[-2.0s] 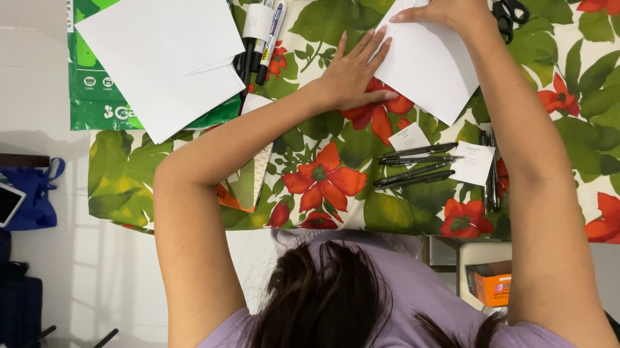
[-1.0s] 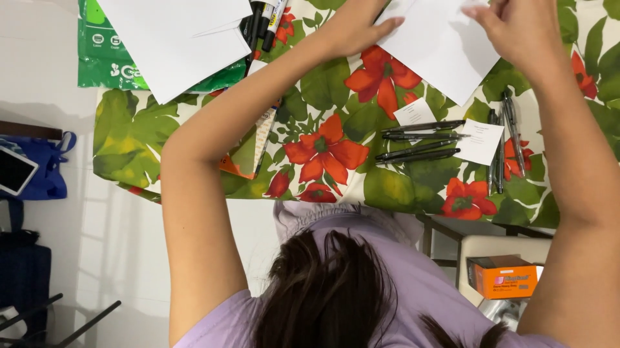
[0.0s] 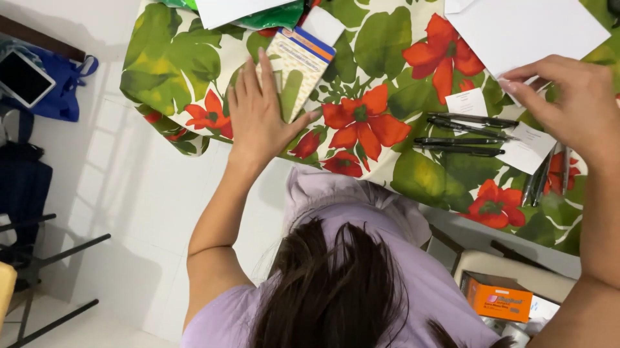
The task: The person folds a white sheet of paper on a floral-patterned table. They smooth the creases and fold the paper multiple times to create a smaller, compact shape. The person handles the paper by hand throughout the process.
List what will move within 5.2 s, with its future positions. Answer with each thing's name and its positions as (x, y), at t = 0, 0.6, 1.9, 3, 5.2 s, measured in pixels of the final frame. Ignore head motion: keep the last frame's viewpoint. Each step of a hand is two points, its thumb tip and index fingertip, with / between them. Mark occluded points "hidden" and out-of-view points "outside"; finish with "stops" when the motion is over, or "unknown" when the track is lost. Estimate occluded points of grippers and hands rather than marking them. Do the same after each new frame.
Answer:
white paper envelope: (523, 24) (523, 24) (550, 31) (513, 11) outside
cream box with orange and blue ends: (295, 75) (312, 83) outside outside hidden
left hand: (321, 114)/(257, 53) (316, 113)/(275, 50) (582, 0)/(585, 7) outside outside
right hand: (503, 79)/(505, 77) (334, 36)/(333, 1) outside outside unknown

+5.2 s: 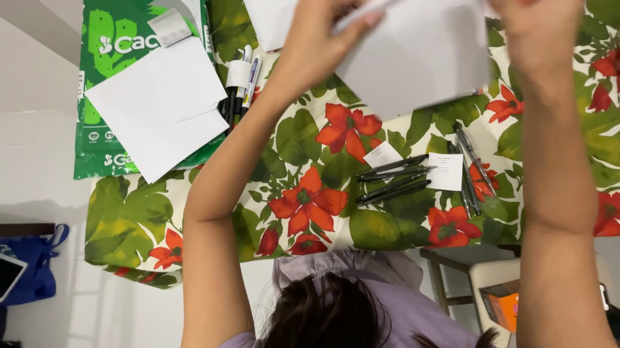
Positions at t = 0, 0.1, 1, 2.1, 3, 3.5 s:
white paper envelope: (417, 50) (417, 24) outside (429, 4) (424, 17) (432, 8)
left hand: (379, 26)/(364, 38) outside/(341, 11) (354, 25)/(348, 16) (361, 27)/outside (347, 21)/outside (327, 3)/outside

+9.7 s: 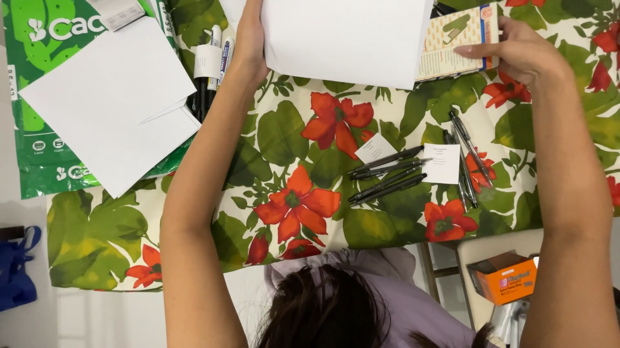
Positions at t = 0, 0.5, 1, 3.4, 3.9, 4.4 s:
white paper envelope: (344, 34) (353, 19) (356, 10) (355, 34) (347, 53) (385, 62)
cream box with orange and blue ends: (453, 44) (539, 5) outside hidden hidden hidden
left hand: outside outside outside (302, 14)/(327, 12) (305, 16)/(319, 8) (323, 25)/(337, 16)
right hand: (461, 58)/(476, 34) outside outside unknown

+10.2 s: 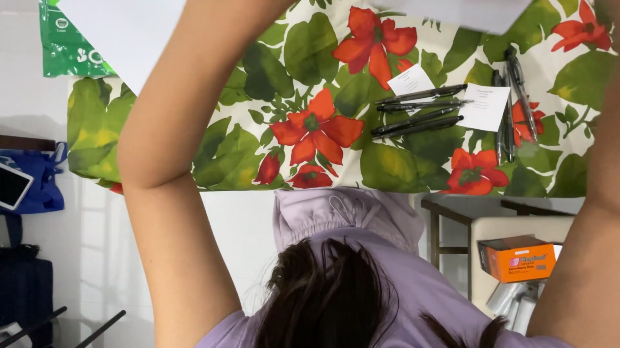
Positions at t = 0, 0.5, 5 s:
white sheet of paper: (340, 20) (461, 25) (481, 24)

